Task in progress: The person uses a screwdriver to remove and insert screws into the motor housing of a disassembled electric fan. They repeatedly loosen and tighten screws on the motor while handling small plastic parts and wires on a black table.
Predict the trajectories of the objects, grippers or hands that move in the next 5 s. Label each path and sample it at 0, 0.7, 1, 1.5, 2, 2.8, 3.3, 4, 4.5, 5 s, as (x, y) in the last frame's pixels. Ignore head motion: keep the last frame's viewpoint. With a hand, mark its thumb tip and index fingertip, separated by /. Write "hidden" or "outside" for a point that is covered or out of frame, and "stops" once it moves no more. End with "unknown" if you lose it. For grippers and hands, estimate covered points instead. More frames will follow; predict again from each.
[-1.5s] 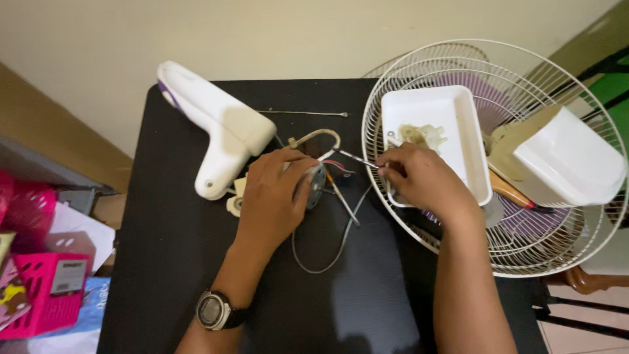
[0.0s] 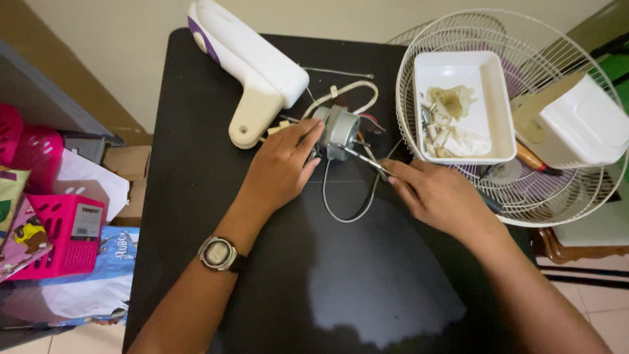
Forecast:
red and black screwdriver: (391, 175) (385, 164) (386, 163) (384, 164) (377, 169) (373, 171) (374, 170) (375, 164) (384, 159) (401, 139)
grey metal fan motor with wires: (335, 132) (335, 131) (334, 130) (332, 128) (331, 128) (335, 127) (334, 128) (334, 125) (335, 124) (334, 117)
left hand: (320, 162)/(322, 122) (316, 162)/(319, 133) (318, 165)/(319, 131) (321, 175)/(318, 131) (322, 183)/(317, 131) (307, 150)/(312, 131) (317, 149)/(331, 104) (319, 137)/(332, 100) (323, 146)/(331, 97) (330, 141)/(333, 96)
right hand: (392, 182)/(384, 166) (389, 173)/(384, 157) (393, 174)/(385, 154) (379, 164)/(394, 184) (371, 174)/(381, 178) (369, 173)/(377, 177) (367, 172)/(377, 175) (369, 175)/(379, 165) (388, 170)/(401, 166) (421, 150)/(400, 130)

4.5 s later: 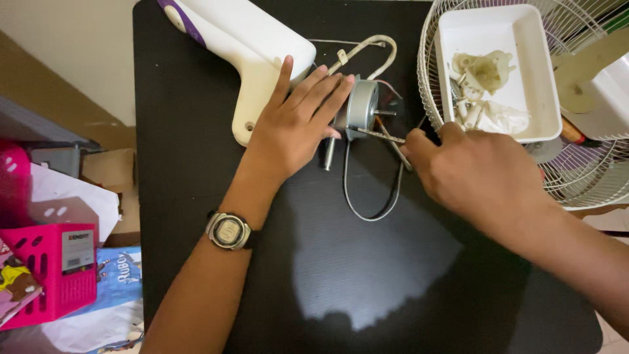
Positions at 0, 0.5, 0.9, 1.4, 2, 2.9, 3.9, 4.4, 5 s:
red and black screwdriver: (415, 144) (434, 118) (452, 105) (454, 108) (453, 114) (456, 111) (444, 124) stops
left hand: (340, 133)/(349, 74) (348, 127)/(352, 72) (347, 127)/(351, 71) (347, 131)/(351, 73) (348, 129)/(352, 72) (347, 134)/(358, 77) (345, 134)/(338, 119) stops
right hand: (422, 157)/(436, 151) (460, 129)/(432, 107) (440, 121)/(427, 107) (420, 120)/(424, 113) (410, 115)/(414, 111) (410, 119)/(403, 113) (405, 133)/(393, 115) (419, 133)/(391, 117) (416, 130)/(391, 117)

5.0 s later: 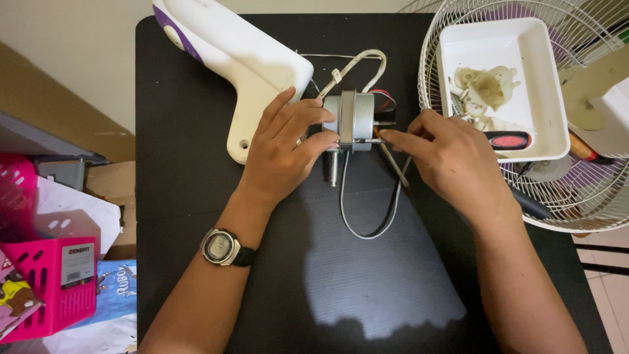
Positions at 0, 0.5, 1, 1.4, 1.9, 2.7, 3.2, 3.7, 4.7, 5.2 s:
red and black screwdriver: (442, 141) (441, 142) (439, 144) (440, 144) (448, 141) (445, 152) (446, 152) (445, 152) (448, 152) (432, 146)
right hand: (414, 146)/(388, 134) (400, 148)/(395, 137) (395, 150)/(387, 136) (388, 150)/(383, 135) (387, 146)/(391, 136) (386, 152)/(389, 140) (386, 153)/(386, 141) (385, 151)/(384, 137) (383, 152)/(383, 141) (402, 133)/(414, 134)

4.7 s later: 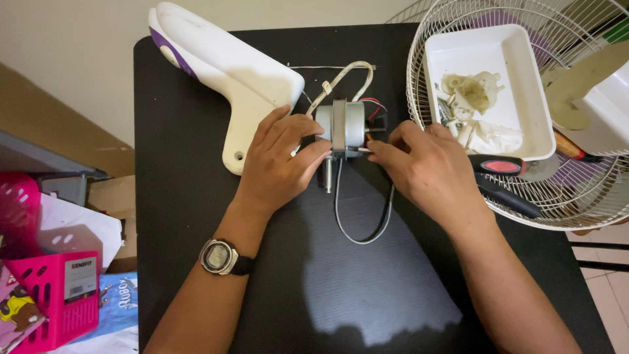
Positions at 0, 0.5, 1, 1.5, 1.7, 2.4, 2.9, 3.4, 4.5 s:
red and black screwdriver: (436, 157) (420, 152) (404, 165) (436, 170) (438, 152) (435, 151) (433, 156) (430, 163) (409, 174)
right hand: (373, 159)/(373, 148) (391, 140)/(402, 141) (375, 154)/(385, 150) (374, 165)/(381, 157) (379, 158)/(376, 144) (374, 157)/(374, 144) (378, 157)/(372, 146) (374, 160)/(371, 147) (385, 137)/(394, 126)

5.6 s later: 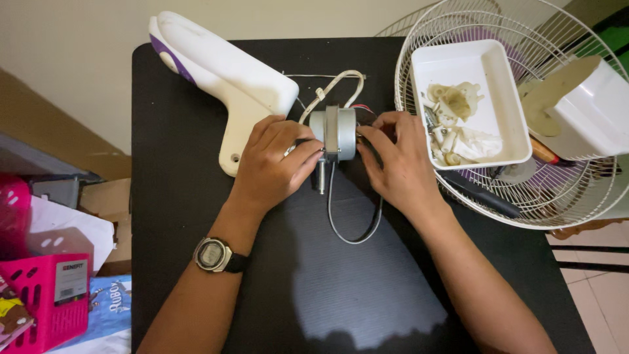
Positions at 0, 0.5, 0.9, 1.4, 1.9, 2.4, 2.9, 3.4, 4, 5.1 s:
grey metal fan motor with wires: (332, 133) (332, 129) (333, 130) (332, 133) (344, 121) stops
long metal screw: hidden (336, 152) (339, 151) (347, 150) (426, 122) (471, 119) (445, 128) (449, 126) (429, 126) (426, 120)
small metal nut: hidden hidden hidden hidden (347, 156) (421, 141) (426, 139) (431, 138) (416, 135) (429, 117)
left hand: (319, 154)/(318, 145) (319, 153)/(317, 146) (319, 154)/(319, 145) (320, 156)/(320, 147) (341, 159)/(341, 153) (415, 147)/(415, 137) (422, 145)/(422, 133) (424, 145)/(425, 133) (408, 141)/(410, 130) (421, 122)/(422, 110)
right hand: (361, 148)/(361, 128) (345, 158)/(345, 142) (347, 157)/(348, 142) (358, 159)/(362, 144) (436, 132)/(443, 119) (472, 127)/(475, 116) (448, 132)/(444, 121) (460, 130)/(453, 119) (429, 133)/(430, 127) (444, 121)/(440, 113)

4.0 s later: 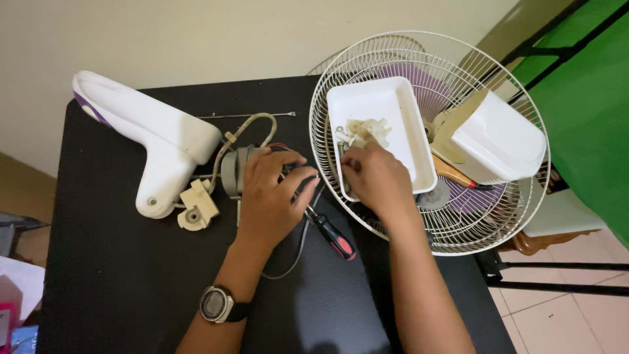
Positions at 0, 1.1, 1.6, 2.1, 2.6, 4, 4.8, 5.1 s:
long metal screw: (344, 162) (313, 164) (311, 165) (310, 166) (308, 165) (305, 165) stops
small metal nut: (318, 175) (299, 166) (300, 166) (300, 166) (300, 165) (297, 166) stops
left hand: (314, 181)/(311, 172) (296, 170)/(288, 161) (297, 172)/(290, 164) (296, 173)/(293, 163) (295, 173)/(294, 161) (296, 174)/(291, 158) (296, 176)/(283, 145) (300, 178)/(292, 154)
right hand: (345, 169)/(346, 163) (330, 164)/(324, 158) (324, 168)/(321, 161) (321, 171)/(320, 160) (318, 169)/(315, 160) stops

